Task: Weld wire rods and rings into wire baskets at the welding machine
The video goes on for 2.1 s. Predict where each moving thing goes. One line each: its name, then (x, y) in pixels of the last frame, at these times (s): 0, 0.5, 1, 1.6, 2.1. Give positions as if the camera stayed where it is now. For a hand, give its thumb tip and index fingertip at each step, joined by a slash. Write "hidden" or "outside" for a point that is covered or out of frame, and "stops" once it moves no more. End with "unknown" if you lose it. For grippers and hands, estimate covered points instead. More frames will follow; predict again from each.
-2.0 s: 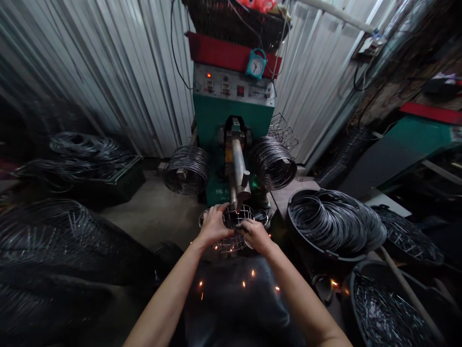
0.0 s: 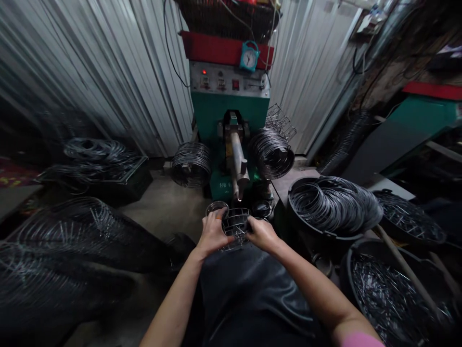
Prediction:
round welded wire basket: (236, 227) (241, 230) (242, 230) (239, 221) (238, 215)
left hand: (232, 236)/(228, 208) (239, 239)/(237, 211) (239, 236)/(236, 209) (234, 228)/(233, 202) (236, 218)/(231, 196)
right hand: (247, 232)/(246, 226) (250, 232)/(246, 228) (247, 237)/(242, 232) (243, 227)/(238, 226) (243, 216)/(239, 215)

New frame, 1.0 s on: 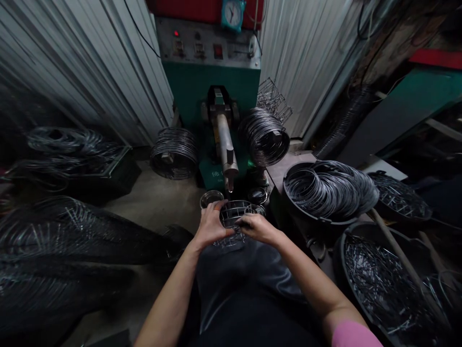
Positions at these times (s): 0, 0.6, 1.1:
round welded wire basket: (235, 223) (231, 214) (230, 208)
left hand: (231, 229)/(228, 201) (226, 221)/(224, 194) (228, 210)/(222, 187)
right hand: (240, 230)/(234, 225) (236, 220)/(230, 219) (235, 208)/(231, 207)

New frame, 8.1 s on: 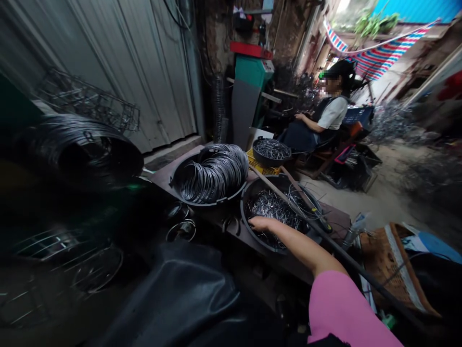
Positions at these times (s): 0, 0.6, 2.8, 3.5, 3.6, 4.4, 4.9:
round welded wire basket: (61, 262) (61, 262) (61, 262) (65, 265) (67, 266) (63, 303) (59, 303)
handful of short metal rods: hidden hidden (219, 222) hidden hidden (175, 257) (175, 255)

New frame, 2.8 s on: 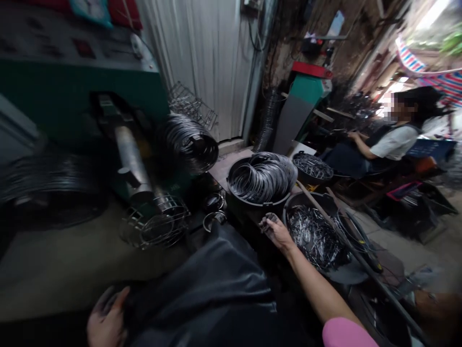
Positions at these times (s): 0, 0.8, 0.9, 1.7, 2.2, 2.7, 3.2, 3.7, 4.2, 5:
round welded wire basket: (155, 223) (160, 219) (160, 220) (160, 245) (162, 244) (173, 242) (177, 240) (173, 234) (170, 230) (166, 218)
handful of short metal rods: (268, 224) hidden hidden (230, 241) (228, 239) (184, 239) (181, 246) (176, 234) (174, 221) (214, 238)
left hand: (132, 286)/(119, 284) (150, 236)/(119, 223) (151, 236)/(118, 225) (147, 269)/(118, 252) (162, 263)/(130, 240) (168, 260)/(149, 233) (167, 254)/(153, 227) (162, 244)/(149, 218) (161, 230)/(149, 208) (158, 214)/(138, 199)

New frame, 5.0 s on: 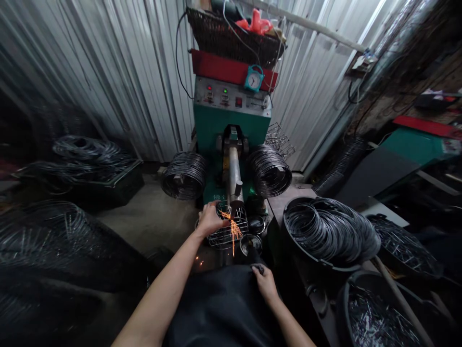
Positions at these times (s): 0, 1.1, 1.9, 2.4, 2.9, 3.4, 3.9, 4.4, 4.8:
round welded wire basket: (228, 226) (233, 238) (227, 236) (230, 233) (205, 272) (126, 299) (147, 266) (149, 258) (151, 263)
wire grid basket frame: hidden hidden hidden (233, 229) (237, 225) (217, 252) (219, 251) (218, 245) (219, 246)
handful of short metal rods: (258, 269) (264, 296) (244, 209) (247, 206) (247, 216) (234, 241) stops
left hand: (227, 221)/(220, 202) (229, 237)/(223, 214) (226, 211)/(219, 216) (207, 222)/(208, 218) (192, 272)/(197, 268) (103, 314)/(113, 305) (135, 262)/(136, 261) (167, 267)/(164, 267) (169, 272)/(167, 270)
right hand: (251, 262)/(249, 266) (256, 289)/(256, 297) (236, 211)/(237, 214) (239, 206)/(241, 210) (240, 219)/(242, 222) (222, 245)/(226, 247) (221, 245)/(225, 249) (222, 243)/(229, 249) (219, 243)/(224, 248)

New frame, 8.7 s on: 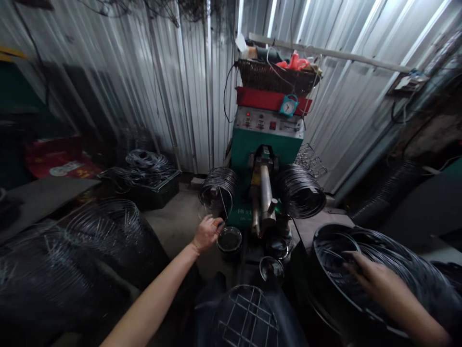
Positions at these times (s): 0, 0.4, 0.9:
large wire ring: (216, 203) (186, 221) (238, 345)
smaller wire ring: (339, 254) (334, 305) outside
left hand: (221, 223)/(222, 221) (190, 219)/(189, 216) (212, 311)/(214, 308)
right hand: (345, 266)/(342, 257) (339, 298)/(337, 293) (277, 311)/(278, 316)

